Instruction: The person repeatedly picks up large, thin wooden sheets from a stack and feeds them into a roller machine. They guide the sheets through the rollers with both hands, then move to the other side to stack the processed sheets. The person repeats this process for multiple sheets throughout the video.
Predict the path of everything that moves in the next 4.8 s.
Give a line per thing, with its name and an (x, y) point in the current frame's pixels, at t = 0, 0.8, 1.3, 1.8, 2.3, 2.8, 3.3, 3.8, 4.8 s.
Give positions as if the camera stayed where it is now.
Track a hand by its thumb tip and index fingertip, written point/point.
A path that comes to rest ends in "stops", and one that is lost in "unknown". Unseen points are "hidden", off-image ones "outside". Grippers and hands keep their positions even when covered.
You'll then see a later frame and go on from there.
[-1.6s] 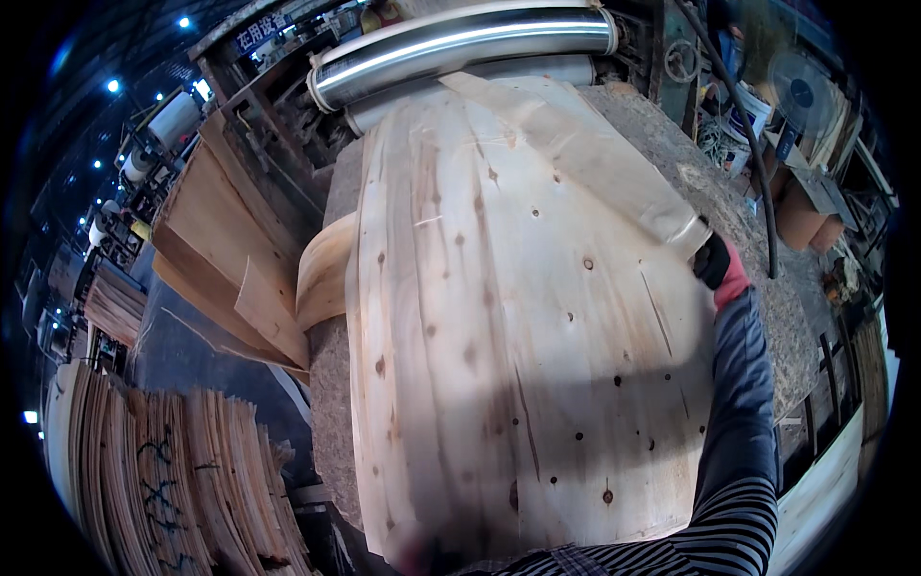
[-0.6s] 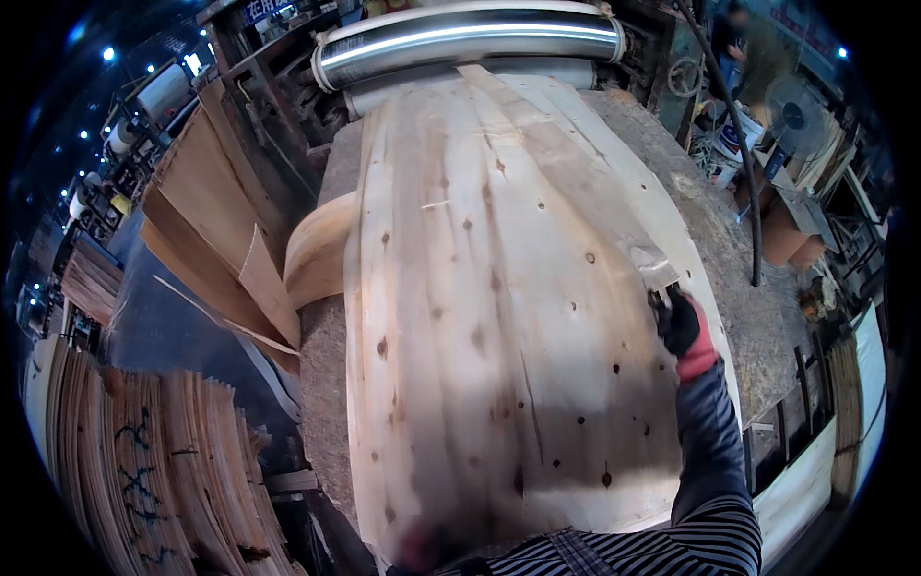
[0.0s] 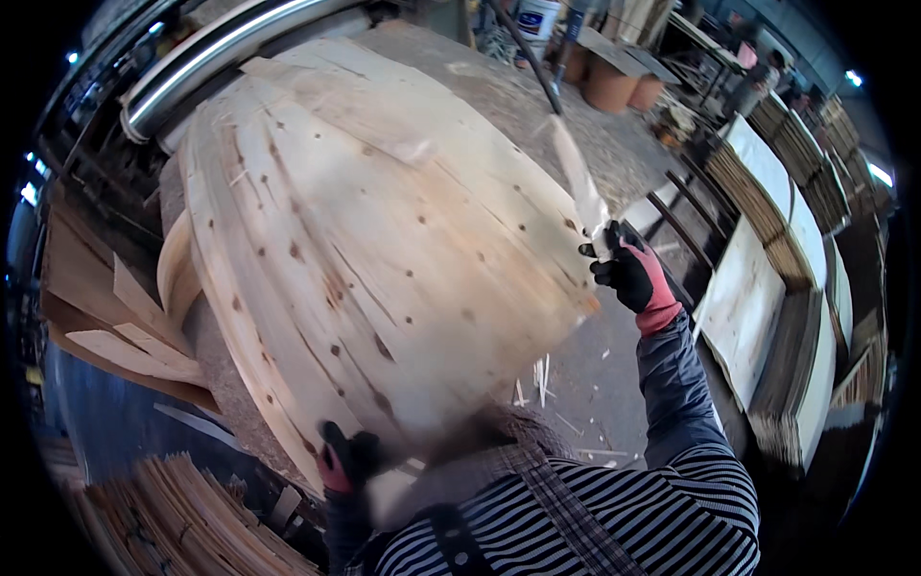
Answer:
long narrow veneer strip: (578, 180) (340, 255) (345, 215) (541, 127) (670, 95) (786, 181) (789, 190) (786, 218) (646, 224)
narrow streaked veneer sheet: (295, 274) (342, 286) (336, 312) (424, 285) (446, 293) (395, 316) (369, 314) (322, 275) (322, 275)
left hand: (342, 431)/(355, 430) (494, 330)/(514, 346) (552, 339)/(530, 331) (533, 414)/(493, 404) (573, 442)/(570, 441) (520, 459)/(528, 448) (659, 347)/(642, 327) (752, 137)/(747, 143) (650, 194)/(644, 212)
right hand: (626, 239)/(608, 232) (535, 263)/(514, 256) (503, 270)/(505, 261) (725, 222)/(714, 197) (795, 202)/(800, 180) (832, 280)/(828, 271) (843, 318)/(841, 314) (857, 382)/(857, 385) (704, 267)/(699, 276)

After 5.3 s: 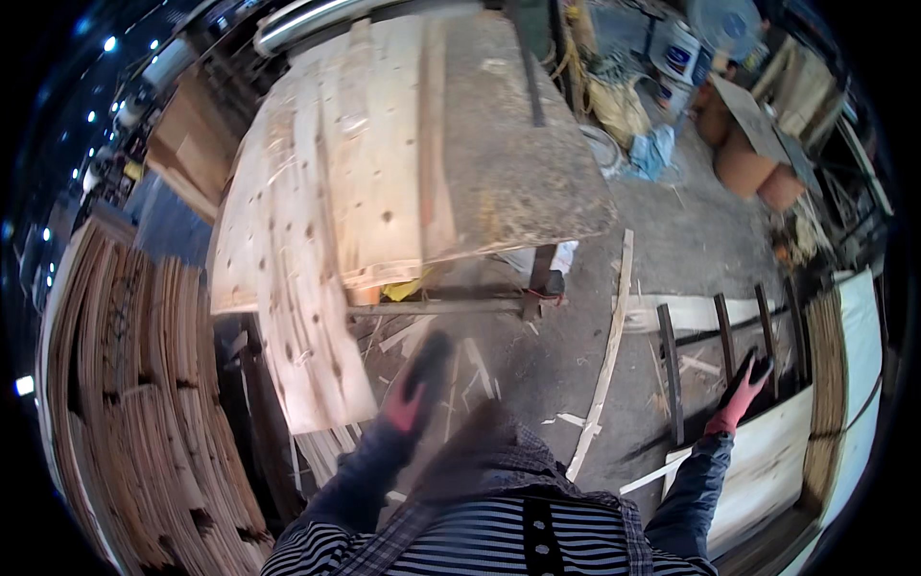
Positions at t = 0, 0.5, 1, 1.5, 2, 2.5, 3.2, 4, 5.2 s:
short veneer strip: (355, 79) (355, 79) (355, 79) (355, 79) (355, 79) (359, 88) (318, 38) hidden hidden
narrow streaked veneer sheet: (299, 259) (250, 239) (196, 198) (228, 131) (250, 97) (255, 68) hidden hidden hidden
wide knotty veneer sheet: (374, 180) (374, 180) (374, 180) (374, 180) (374, 180) (374, 180) (316, 127) (297, 135) (185, 194)
left hand: (426, 384)/(420, 353) (301, 413)/(304, 401) (179, 289)/(187, 276) (232, 201)/(239, 200) (240, 152)/(245, 152) (243, 156)/(257, 155) (293, 174)/(282, 155) (286, 201)/(278, 180) (169, 255)/(178, 235)
right hand: (747, 357)/(765, 357) (312, 300)/(316, 253) (246, 274)/(251, 257) (277, 155)/(281, 154) (292, 120)/(295, 117) (357, 124)/(387, 103) (355, 140)/(372, 122) (347, 163)/(365, 142) (270, 312)/(274, 270)

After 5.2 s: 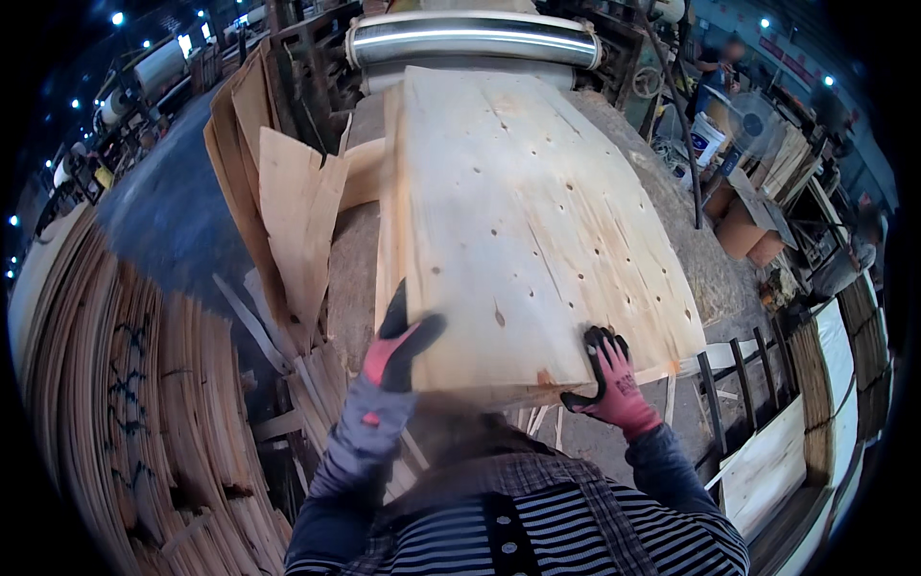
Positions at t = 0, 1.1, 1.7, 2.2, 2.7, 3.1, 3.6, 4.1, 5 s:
wide knotty veneer sheet: (525, 223) (512, 125) (490, 84) hidden hidden hidden hidden hidden hidden
wide pale veneer sheet: (512, 212) (512, 212) (512, 212) (504, 262) (511, 165) (506, 131) (511, 95) hidden hidden
pale veneer sheet with a row of four knots: hidden hidden hidden hidden (512, 236) (512, 236) (512, 236) (522, 264) (508, 206)
left hand: (433, 326)/(425, 287) (452, 380)/(399, 350) (417, 390)/(390, 364) (463, 333)/(441, 291) (385, 307)/(376, 284) (446, 393)/(398, 362) (425, 380)/(397, 351) (447, 373)/(413, 341) (402, 333)/(404, 314)
right hand: (578, 400)/(595, 350) (546, 207)/(540, 188) (565, 360)/(567, 316) (553, 411)/(567, 355) (573, 312)/(569, 272) (514, 222)/(509, 200) (583, 197)/(535, 194) (549, 357)/(562, 320) (586, 334)/(583, 289)

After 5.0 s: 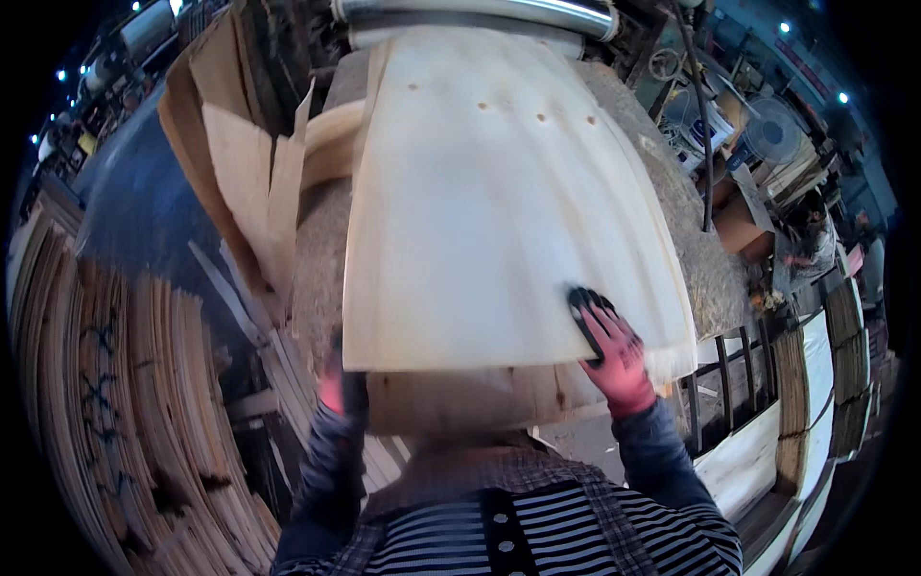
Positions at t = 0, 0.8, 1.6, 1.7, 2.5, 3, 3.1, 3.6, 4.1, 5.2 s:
pale veneer sheet with a row of four knots: (504, 216) (493, 100) (481, 106) (485, 105) (615, 215) (637, 242) (658, 243) (672, 197) (575, 106) hidden
knotty veneer sheet: (482, 399) (482, 399) (482, 399) (482, 399) (482, 399) (571, 383) (596, 378) (652, 267) (624, 145) hidden
veneer sheet with brown streaks: hidden hidden hidden hidden hidden (713, 326) (713, 326) (713, 326) (713, 326) (518, 277)
left hand: (368, 351)/(371, 326) (380, 372)/(362, 348) (350, 375)/(339, 357) (347, 375)/(337, 357) (406, 245)/(428, 249) (375, 308)/(398, 300) (398, 339)/(420, 330) (516, 356)/(512, 343) (483, 173)/(496, 182) (426, 412)/(375, 397)
right hand: (579, 359)/(582, 311) (499, 192)/(489, 164) (484, 203)/(475, 178) (497, 202)/(487, 175) (644, 331)/(670, 301) (692, 315)/(695, 282) (715, 319)/(721, 279) (724, 288)/(725, 259) (657, 178)/(654, 166) (615, 400)/(624, 357)

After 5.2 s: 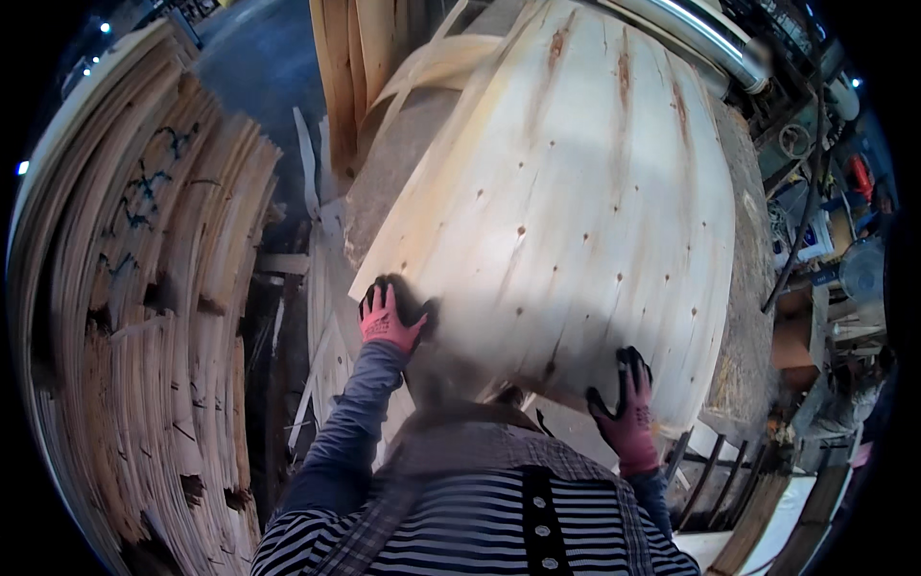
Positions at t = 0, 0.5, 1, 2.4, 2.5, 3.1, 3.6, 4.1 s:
veneer sheet with brown streaks: (561, 223) (531, 223) (588, 96) hidden hidden hidden hidden hidden
wide streaked veneer sheet: hidden hidden (511, 265) (570, 166) (585, 124) (594, 56) (580, 25) hidden
wide whitish veneer sheet: hidden hidden hidden hidden (461, 316) (461, 316) (528, 191) (516, 138)
left hand: (423, 318)/(386, 282) (417, 263)/(423, 260) (392, 278)/(373, 237) (367, 236)/(389, 234) (383, 202)/(399, 190) (401, 301)/(377, 251) (419, 297)/(422, 241) (385, 282)/(375, 242)
right hand: (597, 398)/(626, 357) (546, 390)/(581, 344) (609, 249)/(626, 208) (528, 410)/(554, 367) (559, 317)/(575, 268) (588, 138)/(612, 107) (490, 378)/(514, 328) (532, 380)/(549, 324)

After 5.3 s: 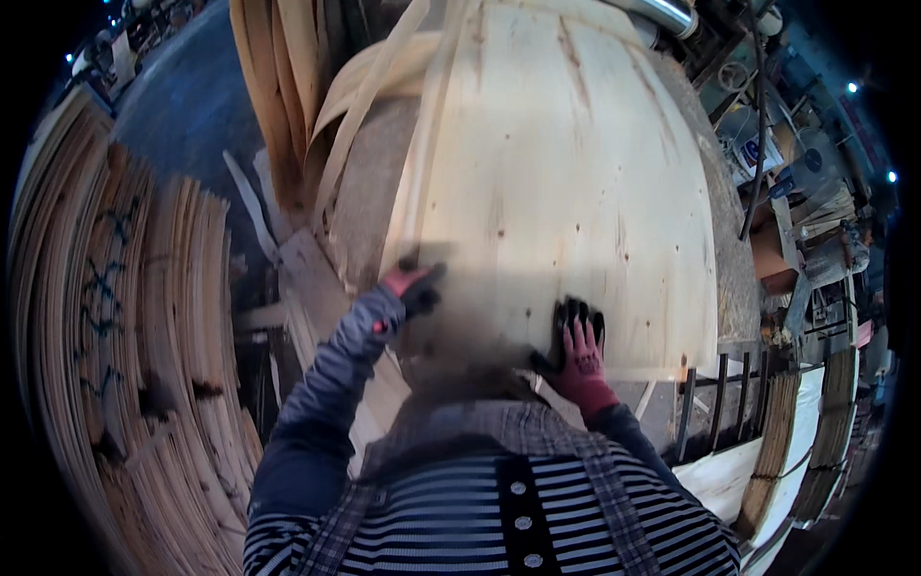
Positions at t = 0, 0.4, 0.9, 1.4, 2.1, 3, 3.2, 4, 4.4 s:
pale veneer sheet with a split: (561, 202) (535, 234) (543, 178) (560, 70) (559, 4) hidden hidden hidden hidden
left hand: (440, 273)/(439, 275) (425, 333)/(422, 311) (439, 319)/(419, 281) (412, 276)/(388, 254) (438, 317)/(407, 275) (436, 295)/(406, 254) (416, 302)/(388, 270) (445, 483)/(439, 489) (430, 461)/(422, 464)
right hand: (539, 369)/(567, 324) (542, 404)/(572, 356) (640, 352)/(664, 307) (557, 164)/(566, 139) (534, 385)/(558, 329) unknown

